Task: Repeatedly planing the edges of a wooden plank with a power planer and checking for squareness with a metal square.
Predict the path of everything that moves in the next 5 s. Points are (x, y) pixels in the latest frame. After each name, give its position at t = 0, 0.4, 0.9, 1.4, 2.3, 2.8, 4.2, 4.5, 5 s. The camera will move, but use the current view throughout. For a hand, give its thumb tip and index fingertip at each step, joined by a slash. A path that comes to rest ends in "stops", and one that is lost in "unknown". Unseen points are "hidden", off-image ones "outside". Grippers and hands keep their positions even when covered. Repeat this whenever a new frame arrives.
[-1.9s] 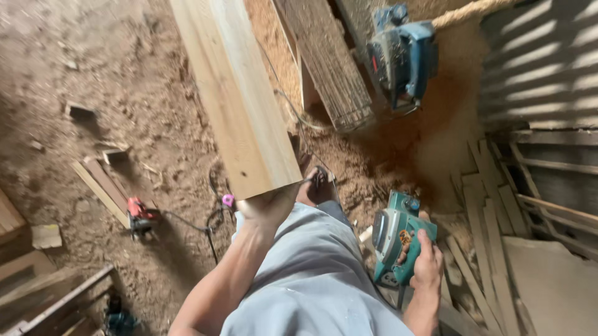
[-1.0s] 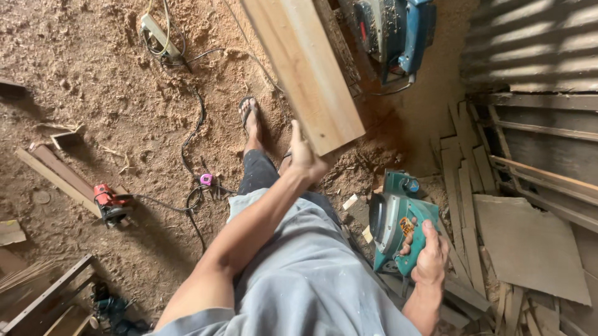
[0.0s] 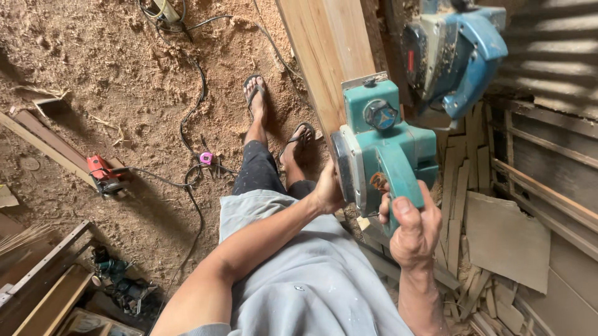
long pale wooden plank: (332, 56) (314, 11) stops
teal green power planer: (385, 151) (379, 115) (364, 38) outside outside outside hidden hidden hidden
black power cord: hidden hidden (317, 187) (226, 91) hidden hidden hidden outside (333, 220)
left hand: (339, 149)/(372, 170) (370, 161)/(386, 186) (291, 164)/(280, 183) (167, 27)/(182, 41) unknown
right hand: (401, 205)/(389, 191) (397, 177)/(384, 169) (379, 94)/(366, 97) outside outside outside unknown

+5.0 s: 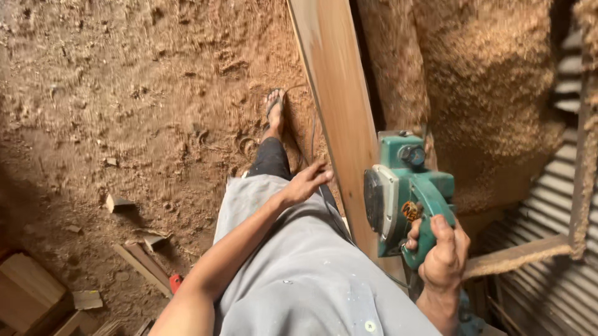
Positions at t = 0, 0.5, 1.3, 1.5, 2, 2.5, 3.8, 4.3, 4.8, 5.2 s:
long pale wooden plank: (341, 103) (370, 214) (397, 327) (396, 329) outside outside outside outside (334, 301) outside
teal green power planer: (409, 198) (442, 331) outside outside outside outside outside stops
left hand: (331, 179)/(328, 167) (379, 252)/(343, 217) outside outside/(377, 335) outside/(380, 332) outside outside outside outside outside
right hand: (439, 223)/(421, 225) outside outside outside outside outside outside outside outside outside

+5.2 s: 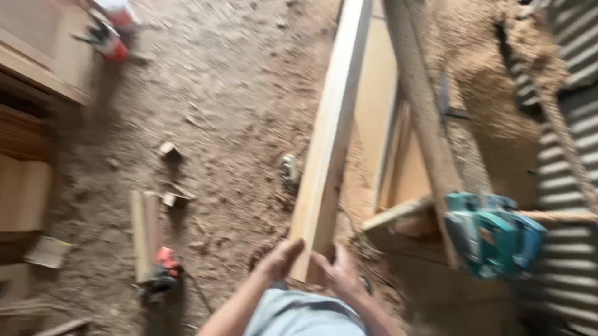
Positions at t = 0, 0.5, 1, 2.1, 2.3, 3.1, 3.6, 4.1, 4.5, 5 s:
long pale wooden plank: (329, 140) (327, 141) (276, 120) (250, 105) (247, 103) (306, 166) (307, 172) (295, 173) (290, 171) (289, 170)
left hand: (302, 247)/(315, 253) (282, 187)/(329, 206) (246, 129)/(285, 135) (220, 80)/(247, 93) (205, 105)/(217, 70) (268, 236)/(280, 251) (272, 245)/(280, 260) (256, 244)/(266, 256) (250, 241)/(257, 253) (248, 239)/(255, 251)
right hand: (313, 258)/(325, 254) (286, 279)/(343, 210) (277, 227)/(302, 175) (269, 211)/(271, 178) (259, 212)/(262, 174) (286, 268)/(299, 264) (280, 272)/(291, 284) (272, 269)/(284, 281) (264, 269)/(275, 279) (262, 267)/(273, 277)

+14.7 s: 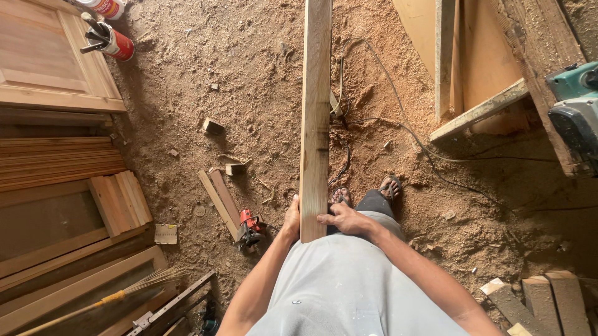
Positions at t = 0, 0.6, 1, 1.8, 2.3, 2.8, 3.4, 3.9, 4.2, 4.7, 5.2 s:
long pale wooden plank: (316, 121) (316, 122) (319, 126) (407, 131) (483, 129) (506, 131) (544, 145) (554, 135) (539, 126) (574, 209) (560, 172)
teal green power planer: (577, 117) (577, 117) (577, 117) (577, 117) (555, 129) outside outside outside (597, 196) (594, 133) (567, 90)
left hand: (299, 197)/(309, 208) (300, 197)/(310, 208) (296, 197)/(309, 212) (433, 214)/(411, 214) (503, 191)/(484, 204) (530, 183)/(498, 188) (524, 172)/(518, 176) (537, 171)/(503, 168) (530, 183)/(523, 179) outside/(591, 206) (539, 180)/(581, 175)
right hand: (313, 223)/(330, 228) (316, 222)/(333, 227) (313, 225)/(323, 227) (421, 225)/(422, 208) outside outside outside outside outside outside outside

